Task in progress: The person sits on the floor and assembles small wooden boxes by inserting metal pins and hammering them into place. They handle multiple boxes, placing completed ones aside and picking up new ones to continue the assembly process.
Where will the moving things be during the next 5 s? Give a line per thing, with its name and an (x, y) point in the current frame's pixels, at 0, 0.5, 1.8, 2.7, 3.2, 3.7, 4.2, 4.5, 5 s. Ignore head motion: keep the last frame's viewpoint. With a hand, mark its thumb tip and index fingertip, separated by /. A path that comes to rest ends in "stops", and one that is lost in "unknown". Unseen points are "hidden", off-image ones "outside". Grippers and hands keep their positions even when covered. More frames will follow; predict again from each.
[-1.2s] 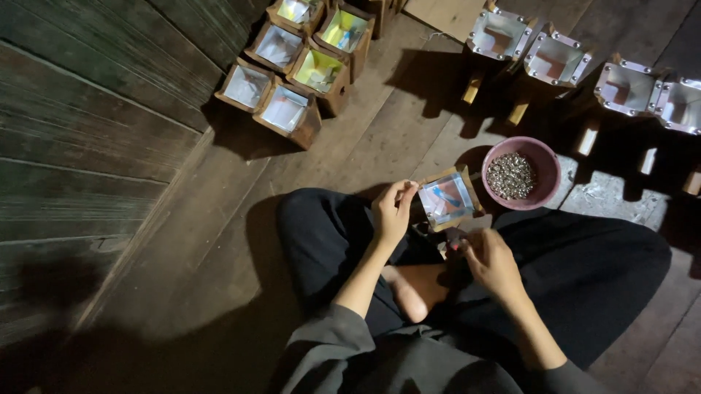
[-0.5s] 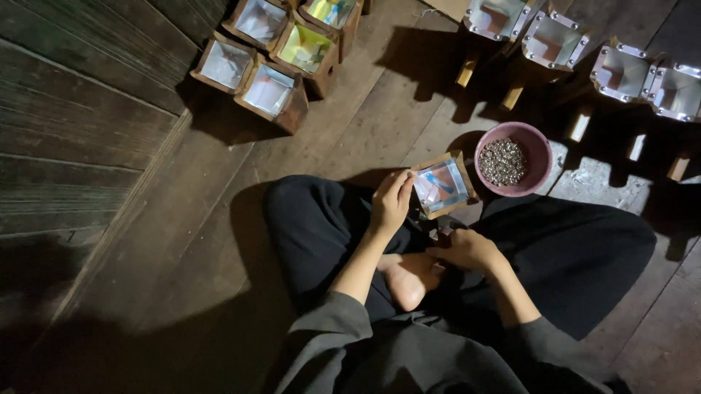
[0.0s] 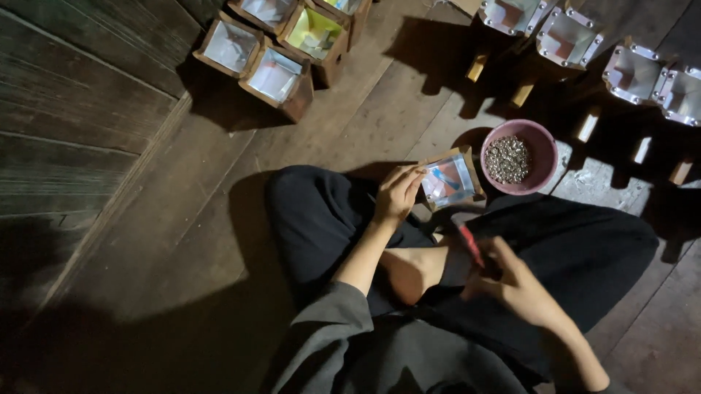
hammer with red and black handle: (470, 244) (450, 188) (444, 243) (444, 243) (444, 243) (444, 243) (444, 243) (446, 233) (497, 232)
left hand: (421, 175)/(425, 170) (422, 177)/(422, 173) (431, 177)/(429, 164) (394, 165)/(402, 169) (416, 189)/(405, 179) (416, 188)/(409, 179) (420, 190)/(410, 178) (427, 197)/(403, 175) (442, 224)/(409, 172)
right hand: (472, 282)/(469, 250) (447, 215)/(457, 191) (480, 209)/(486, 219) (523, 164)/(528, 167) (463, 168)/(466, 169) (417, 171)/(424, 177) (448, 216)/(458, 235) (430, 243)/(446, 244) (484, 276)/(492, 244)

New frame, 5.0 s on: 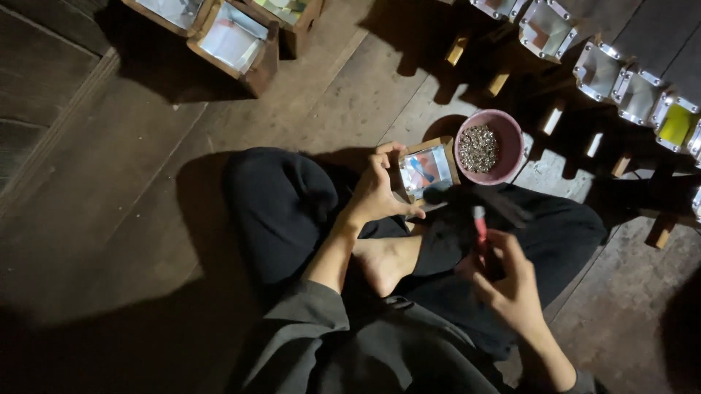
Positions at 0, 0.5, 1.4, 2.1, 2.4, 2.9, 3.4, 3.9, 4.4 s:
small wooden box with clear window: (426, 172) (425, 175) (425, 173) (419, 168) (417, 160) (418, 160) (426, 160) stops
hammer with red and black handle: (480, 227) (426, 197) (434, 210) (454, 241) (424, 227) (429, 232) stops
left hand: (424, 217)/(392, 161) (427, 215)/(389, 166) (423, 211)/(388, 169) (420, 197)/(385, 164) (418, 190)/(377, 157) (395, 154)/(373, 152) (390, 159)/(368, 150) (419, 199)/(407, 190) (412, 194)/(405, 192)
right hand: (468, 271)/(476, 239) (435, 227)/(436, 198) (432, 223)/(432, 194) (449, 269)/(444, 252) (420, 232)/(416, 233) (418, 166)/(425, 157) (448, 160)/(445, 152) (432, 182)/(432, 181) (428, 185)/(446, 170)

